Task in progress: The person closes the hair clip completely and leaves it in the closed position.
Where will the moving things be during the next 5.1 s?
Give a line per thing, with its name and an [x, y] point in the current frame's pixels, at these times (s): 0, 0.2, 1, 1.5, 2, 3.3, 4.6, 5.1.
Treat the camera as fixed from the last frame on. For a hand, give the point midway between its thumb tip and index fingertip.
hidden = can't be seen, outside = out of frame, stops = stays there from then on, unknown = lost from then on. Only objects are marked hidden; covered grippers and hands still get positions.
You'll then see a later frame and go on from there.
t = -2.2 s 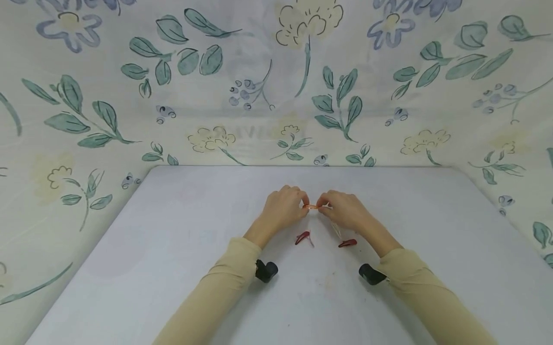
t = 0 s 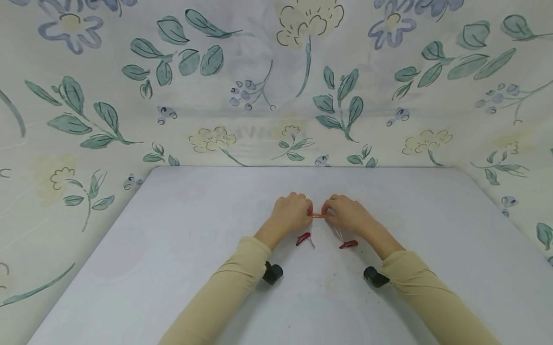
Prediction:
left hand: [295, 215] [295, 216] [292, 217] [288, 223] [285, 231] [283, 239] [285, 236] [284, 228]
right hand: [310, 216] [308, 217] [311, 216] [303, 220] [294, 226] [292, 240] [293, 237] [292, 229]

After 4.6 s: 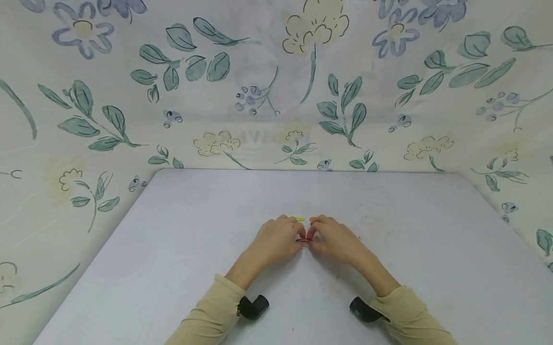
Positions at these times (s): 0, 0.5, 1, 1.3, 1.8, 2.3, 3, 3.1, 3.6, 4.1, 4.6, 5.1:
red hair clip: [303, 240] [304, 232] [306, 228] [307, 229] [307, 233] [306, 231] [305, 227] [305, 227] [306, 225] [304, 216] [302, 213] [297, 222]
left hand: [288, 239] [286, 231] [288, 228] [289, 229] [289, 233] [288, 233] [286, 228] [286, 227] [285, 225] [283, 217] [281, 213] [276, 222]
right hand: [295, 240] [295, 233] [296, 228] [297, 228] [296, 232] [296, 231] [298, 227] [298, 226] [295, 227] [294, 217] [292, 215] [288, 223]

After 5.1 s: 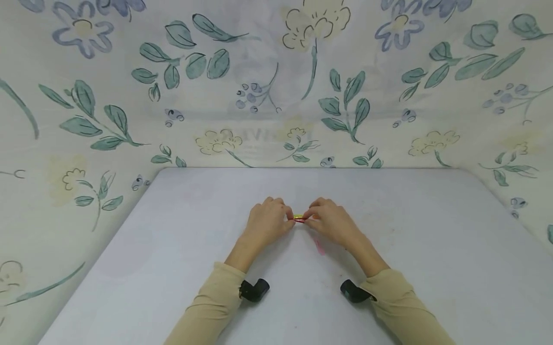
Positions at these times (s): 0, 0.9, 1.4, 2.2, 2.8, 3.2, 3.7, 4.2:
left hand: [278, 220] [275, 225] [274, 225] [278, 220] [292, 223] [300, 235] [297, 244] [296, 243]
right hand: [290, 221] [290, 226] [290, 226] [292, 222] [307, 239] [307, 248] stops

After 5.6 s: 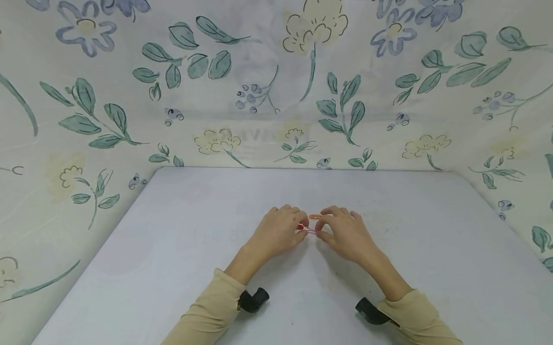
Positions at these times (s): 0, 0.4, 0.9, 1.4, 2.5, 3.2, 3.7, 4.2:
left hand: [291, 229] [291, 227] [291, 225] [291, 229] [291, 230] [290, 227] [292, 225] [296, 218]

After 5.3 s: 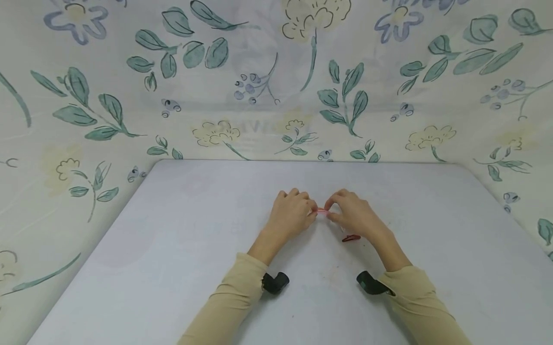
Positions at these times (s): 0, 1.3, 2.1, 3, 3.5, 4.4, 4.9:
pink hair clip: [321, 211] [320, 226] [320, 221] [325, 221] hidden hidden hidden
left hand: [301, 211] [301, 223] [299, 221] [311, 218] [323, 217] stops
right hand: [312, 212] [313, 225] [313, 218] [322, 219] [331, 228] [329, 229] [333, 226]

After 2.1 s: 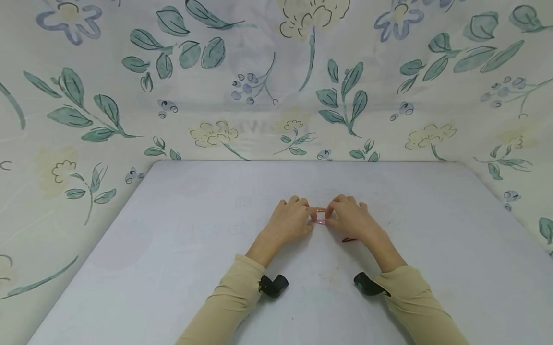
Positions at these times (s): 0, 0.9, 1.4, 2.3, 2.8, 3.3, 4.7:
cream-white hair clip: hidden [339, 222] [339, 223] [340, 224] [340, 223] [337, 215] [304, 213]
left hand: [298, 222] [311, 218] [322, 218] [321, 219] [320, 218] [315, 211] [282, 211]
right hand: [312, 219] [321, 219] [331, 229] [329, 230] [332, 226] [327, 214] [297, 211]

